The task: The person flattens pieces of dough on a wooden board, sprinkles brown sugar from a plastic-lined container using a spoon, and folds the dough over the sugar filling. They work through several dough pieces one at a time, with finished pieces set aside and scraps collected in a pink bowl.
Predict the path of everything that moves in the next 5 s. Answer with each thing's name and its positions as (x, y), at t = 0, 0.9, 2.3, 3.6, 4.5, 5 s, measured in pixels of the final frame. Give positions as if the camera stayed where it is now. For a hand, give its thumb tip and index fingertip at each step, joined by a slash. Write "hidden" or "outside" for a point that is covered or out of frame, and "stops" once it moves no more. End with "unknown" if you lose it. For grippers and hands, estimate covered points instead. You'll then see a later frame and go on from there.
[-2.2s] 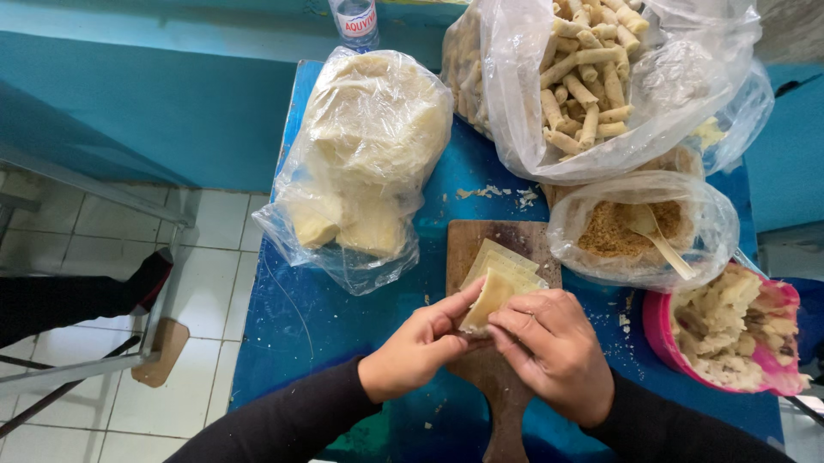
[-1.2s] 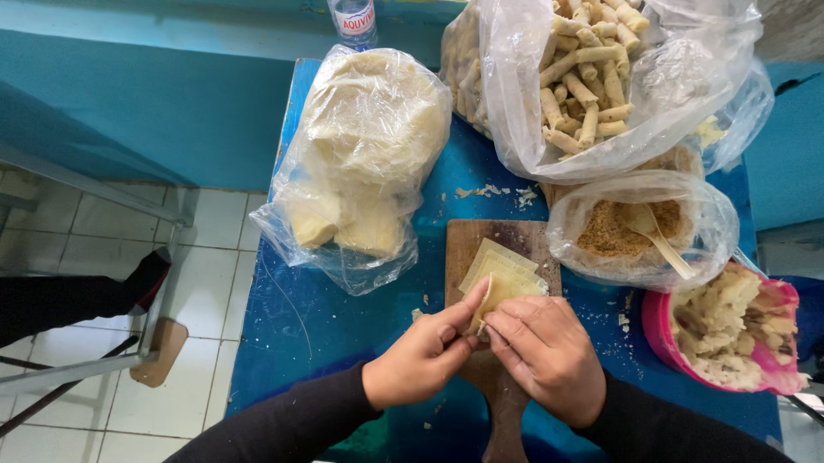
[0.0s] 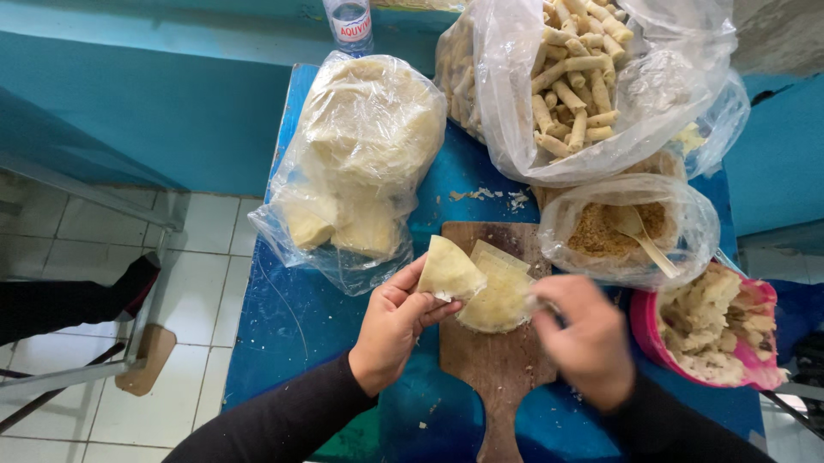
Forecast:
small stack of thin dough wrappers: (449, 273) (471, 288) (483, 307) (485, 308) (446, 307) (455, 313)
left hand: (435, 294)/(445, 250) (455, 305)/(464, 260) (475, 336)/(485, 284) (455, 330)/(471, 313) (427, 302)/(442, 294) (441, 297)/(448, 294)
right hand: (535, 304)/(535, 289) (488, 344)/(499, 313) (496, 330)/(496, 318) (536, 293)/(531, 287) (536, 317)/(535, 300) (496, 354)/(496, 333)

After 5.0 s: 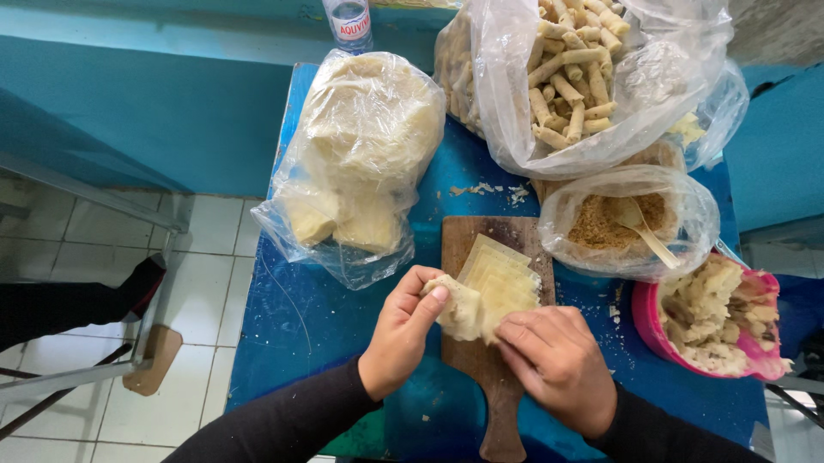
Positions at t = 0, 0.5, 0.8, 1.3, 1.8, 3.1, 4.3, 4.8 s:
small stack of thin dough wrappers: (457, 307) (492, 320) (486, 316) (469, 298) (543, 306) (540, 332) hidden hidden
thin pale dough sheet: (506, 304) (509, 286) hidden hidden hidden hidden hidden hidden
left hand: (443, 292)/(450, 289) (476, 341)/(484, 336) (468, 317)/(480, 319) (466, 314)/(461, 258) (463, 335)/(468, 326) (489, 353)/(490, 315) (517, 450)/(495, 411) (505, 387)/(495, 375)
right hand: (498, 348)/(498, 327) (508, 351)/(513, 312) (509, 349)/(503, 335) (537, 340)/(526, 332) (539, 324)/(534, 290) (524, 338)/(528, 311) (638, 360)/(664, 350) (638, 357)/(663, 349)

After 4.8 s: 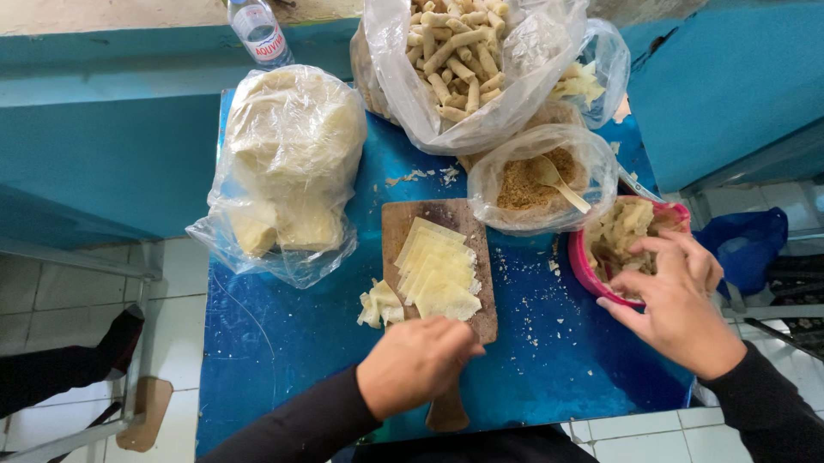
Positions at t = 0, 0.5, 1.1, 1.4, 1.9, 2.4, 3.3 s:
left hand: (474, 356)/(463, 347) (392, 267)/(385, 229) (403, 289)/(404, 237) (433, 297)/(413, 244) stops
right hand: (599, 307)/(619, 295) (606, 310)/(624, 294) (539, 331)/(507, 297) (501, 304)/(444, 287) (511, 285)/(453, 282) (514, 248)/(446, 253) (498, 254)/(434, 237)

